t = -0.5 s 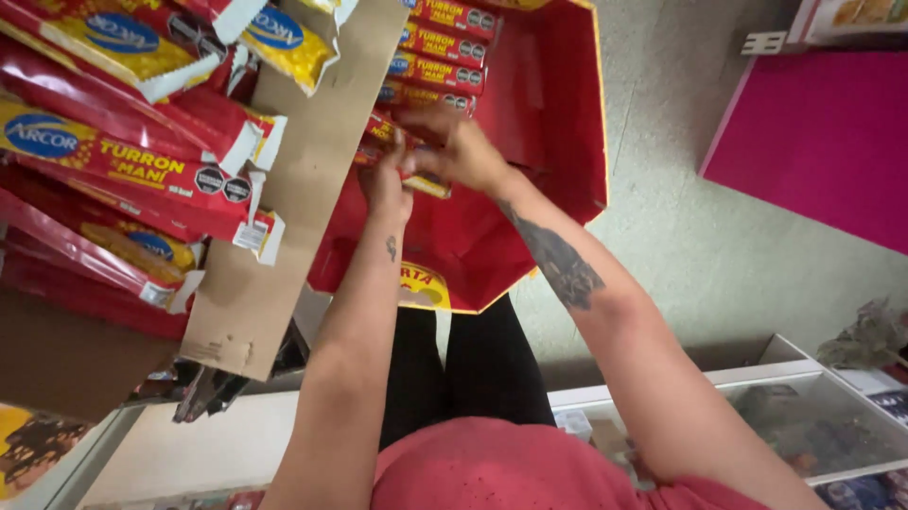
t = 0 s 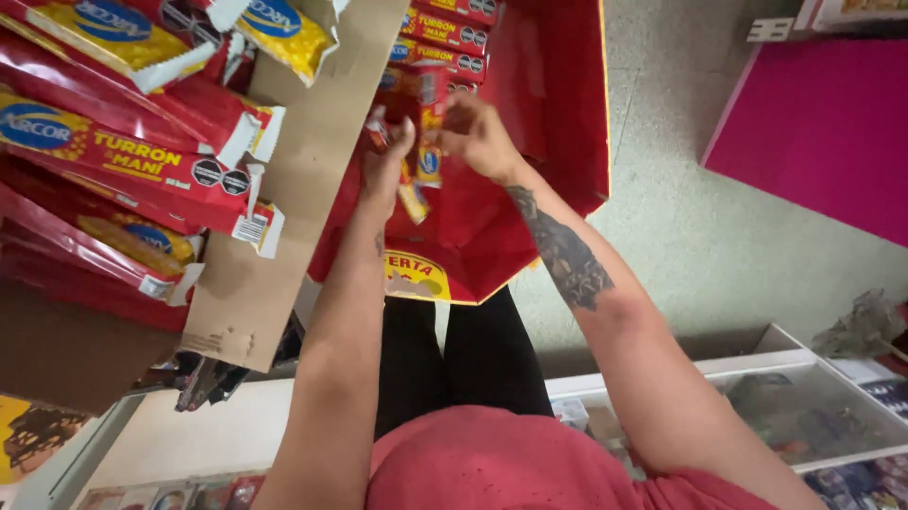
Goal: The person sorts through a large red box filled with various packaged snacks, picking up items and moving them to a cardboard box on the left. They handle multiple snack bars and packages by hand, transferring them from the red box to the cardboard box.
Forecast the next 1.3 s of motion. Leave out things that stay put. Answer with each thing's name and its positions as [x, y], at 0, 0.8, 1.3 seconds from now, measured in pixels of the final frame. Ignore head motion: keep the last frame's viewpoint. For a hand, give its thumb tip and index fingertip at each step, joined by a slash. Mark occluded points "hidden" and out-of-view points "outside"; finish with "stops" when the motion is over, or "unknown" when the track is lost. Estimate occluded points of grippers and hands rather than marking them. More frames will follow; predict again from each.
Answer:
left hand: [407, 125]/[383, 114] [378, 119]/[368, 102] [370, 124]/[378, 115]
right hand: [423, 138]/[435, 109] [467, 117]/[471, 123] [444, 139]/[448, 155]

